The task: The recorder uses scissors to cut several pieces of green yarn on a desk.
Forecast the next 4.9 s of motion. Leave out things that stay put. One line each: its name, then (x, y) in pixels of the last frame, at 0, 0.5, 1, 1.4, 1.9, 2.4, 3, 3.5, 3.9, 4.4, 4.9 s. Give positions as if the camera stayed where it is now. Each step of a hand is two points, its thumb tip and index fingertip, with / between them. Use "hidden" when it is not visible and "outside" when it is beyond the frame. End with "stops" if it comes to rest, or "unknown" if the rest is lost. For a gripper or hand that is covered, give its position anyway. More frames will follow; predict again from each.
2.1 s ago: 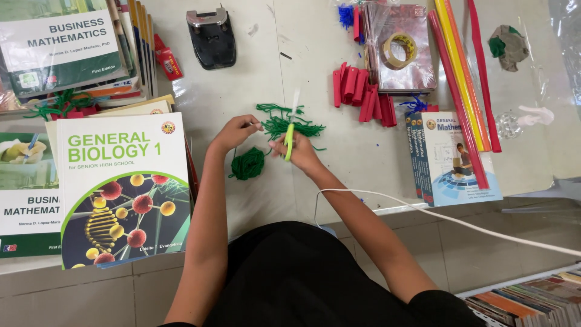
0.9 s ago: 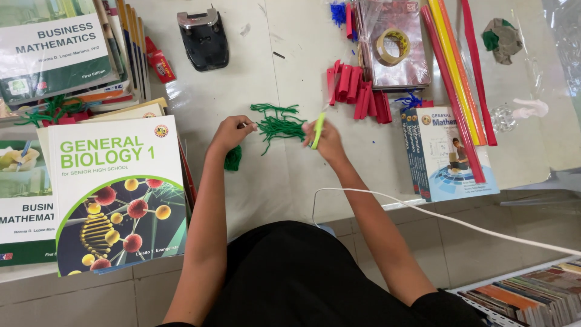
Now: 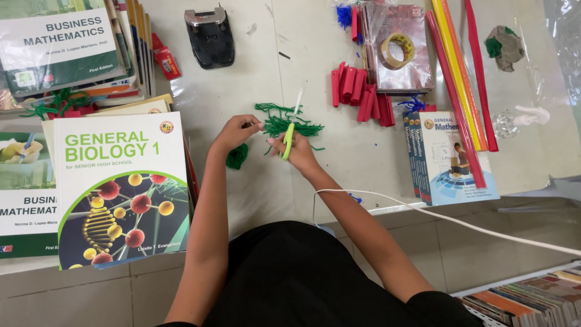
lime-green handled scissors: (291, 129) (315, 105) (346, 110) (279, 152) (271, 146) (295, 118) (308, 109) (346, 105) (357, 112) (292, 142) (283, 145)
ball of green yarn: (236, 157) (236, 154) (231, 151) (231, 152) (230, 151) (231, 153) (241, 148) (229, 148) (227, 156) (222, 165) (222, 166)
left hand: (261, 126)/(260, 129) (263, 132)/(259, 142) (255, 124)/(252, 130) (254, 122)/(252, 128) (254, 124)/(254, 130) (263, 129)/(262, 135) (265, 131)/(264, 137) (257, 138)/(246, 145) (247, 126)/(243, 129) (248, 123)/(249, 127) (241, 125)/(244, 129)
right hand: (271, 140)/(279, 140) (295, 114)/(308, 107) (323, 122)/(337, 119) (275, 155)/(277, 169) (262, 152)/(267, 166) (269, 129)/(281, 124) (284, 117)/(298, 113) (324, 109)/(337, 108) (335, 114)/(349, 115) (289, 146)/(287, 163) (275, 144)/(277, 164)

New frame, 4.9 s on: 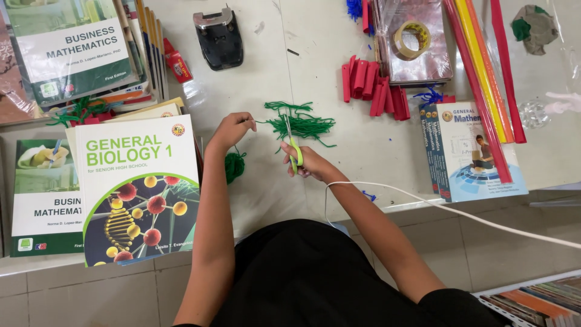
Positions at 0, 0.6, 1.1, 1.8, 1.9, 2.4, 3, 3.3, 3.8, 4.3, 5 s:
lime-green handled scissors: (292, 143) (300, 120) (305, 110) (301, 142) (292, 153) (295, 142) (312, 108) (359, 106) (336, 117) (290, 148) (302, 112)
ball of green yarn: (233, 165) (234, 164) (235, 163) (240, 158) (240, 157) (240, 157) (241, 157) (234, 152) (234, 156) (233, 156) (242, 155)
left hand: (251, 124)/(253, 129) (261, 123)/(263, 130) (269, 127)/(271, 134) (261, 122)/(263, 128) (259, 121)/(262, 127) (259, 122)/(261, 128) (268, 129)/(270, 135) (267, 128)/(262, 137) (263, 125)/(261, 131) (262, 123)/(261, 130) (275, 128)/(276, 133)
right hand: (283, 142)/(287, 162) (276, 136)/(286, 129) (294, 119)/(306, 108) (294, 152)/(297, 162) (286, 160)/(291, 175) (282, 147)/(289, 161) (289, 117)/(304, 112) (333, 112)/(347, 111) (323, 120)/(322, 132) (279, 153)/(288, 168) (279, 123)/(288, 121)

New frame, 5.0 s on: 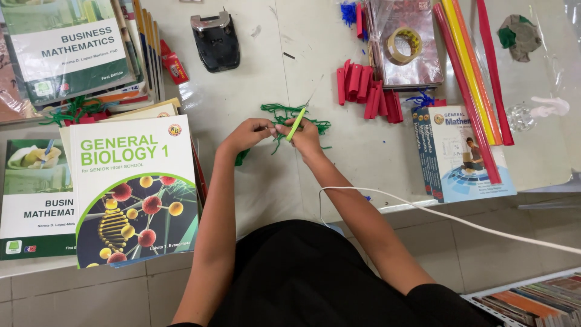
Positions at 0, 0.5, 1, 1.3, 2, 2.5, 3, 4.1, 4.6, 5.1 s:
lime-green handled scissors: (300, 115) (354, 108) (347, 115) (295, 151) (294, 140) (304, 112) (359, 92) (366, 86) (366, 106) (353, 109)
ball of green yarn: (241, 157) (245, 150) (246, 147) (247, 145) (249, 146) (253, 149) (249, 130) (218, 122) (213, 131) (209, 135)
left hand: (274, 130)/(275, 136) (264, 131)/(262, 139) (262, 130)/(261, 133) (261, 126)/(260, 131) (264, 128)/(264, 132) (271, 135)/(271, 140) (262, 138)/(260, 135) (270, 122)/(265, 96) (259, 121)/(258, 123) (252, 122)/(247, 123)
right hand: (278, 126)/(286, 124) (327, 113)/(340, 110) (327, 121)/(329, 123) (290, 160)/(293, 174) (281, 149)/(286, 155) (283, 125)/(295, 116) (325, 101)/(341, 96) (331, 102)/(342, 92) (342, 118)/(354, 110) (333, 115)/(341, 117)

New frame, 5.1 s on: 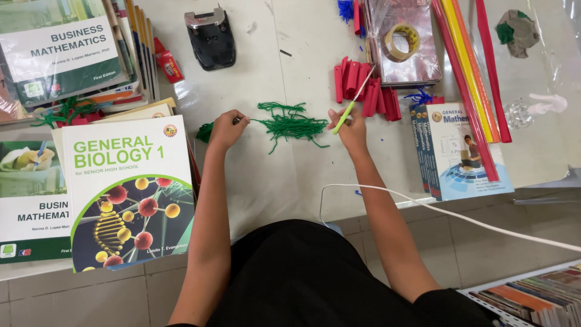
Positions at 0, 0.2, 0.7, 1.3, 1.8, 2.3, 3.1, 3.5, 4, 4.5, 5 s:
lime-green handled scissors: (351, 105) (308, 138) (282, 140) (281, 114) (327, 100) (326, 118) (289, 135) (298, 115) (350, 93) (339, 109) (277, 151)
ball of green yarn: (205, 133) (205, 131) (205, 131) (211, 131) (216, 135) (217, 136) (215, 136) (226, 142) (216, 143) (213, 141) (223, 148)
left hand: (248, 119)/(243, 121) (246, 115)/(243, 118) (245, 116)/(243, 118) (266, 125)/(267, 128) (258, 125)/(259, 128) (258, 119)/(257, 123) (256, 119)/(256, 123) (262, 124)/(262, 127) (256, 128)/(252, 134) (259, 126)/(255, 126) (255, 126)/(257, 128)
right hand: (331, 112)/(338, 113) (304, 141)/(300, 156) (273, 145)/(279, 162) (272, 128)/(281, 113) (318, 113)/(329, 100) (314, 123)/(312, 136) (279, 141)/(284, 154) (274, 127)/(287, 118) (326, 106)/(340, 100) (321, 116)/(329, 119) (269, 151)/(273, 172)

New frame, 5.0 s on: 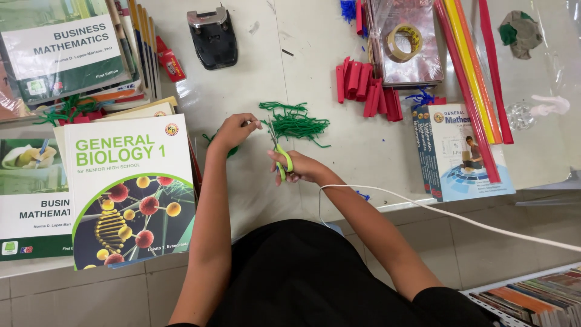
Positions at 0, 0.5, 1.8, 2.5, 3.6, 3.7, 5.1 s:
lime-green handled scissors: (279, 151) (302, 120) (295, 148) (289, 129) (354, 113) (329, 122) (324, 108)
ball of green yarn: (224, 147) (234, 149) (238, 149) (237, 151) (239, 158) (238, 158) (246, 157)
left hand: (257, 125)/(258, 127) (264, 125)/(266, 129) (259, 123)/(257, 126) (259, 126)/(261, 129) (253, 125)/(255, 132) (253, 126)/(254, 133) (267, 136)/(267, 145)
right hand: (270, 150)/(274, 171) (276, 132)/(285, 129) (290, 147)/(290, 169) (276, 135)/(280, 150) (326, 118)/(339, 119) (316, 126)/(321, 127) (298, 121)/(310, 115)

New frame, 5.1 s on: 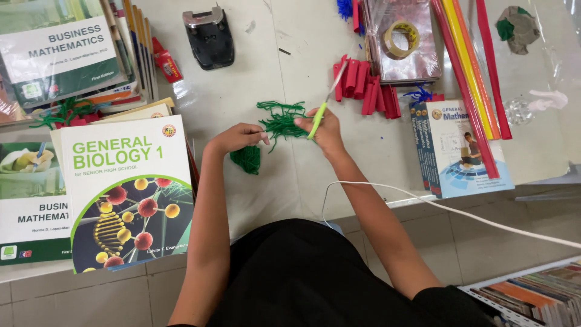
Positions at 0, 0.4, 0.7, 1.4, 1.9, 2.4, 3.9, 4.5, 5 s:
lime-green handled scissors: (323, 107) (296, 116) (336, 102) (332, 113) (280, 148) (299, 120) (294, 149) (287, 139) (313, 108)
ball of green yarn: (246, 158) (246, 160) (245, 145) (248, 148) (248, 148) (250, 147) (246, 145) (244, 145) (257, 152)
left hand: (266, 136)/(267, 145) (270, 138)/(272, 146) (261, 129)/(259, 139) (262, 123)/(258, 127) (265, 122)/(260, 126) (266, 125)/(265, 129) (256, 125)/(250, 135) (256, 127)/(252, 137) (273, 143)/(263, 150)
right hand: (297, 120)/(309, 115) (279, 135)/(289, 123) (314, 115)/(326, 107) (317, 122)/(315, 125) (273, 153)/(277, 172) (277, 134)/(286, 127) (289, 153)/(287, 165) (277, 145)/(277, 159) (287, 119)/(298, 113)

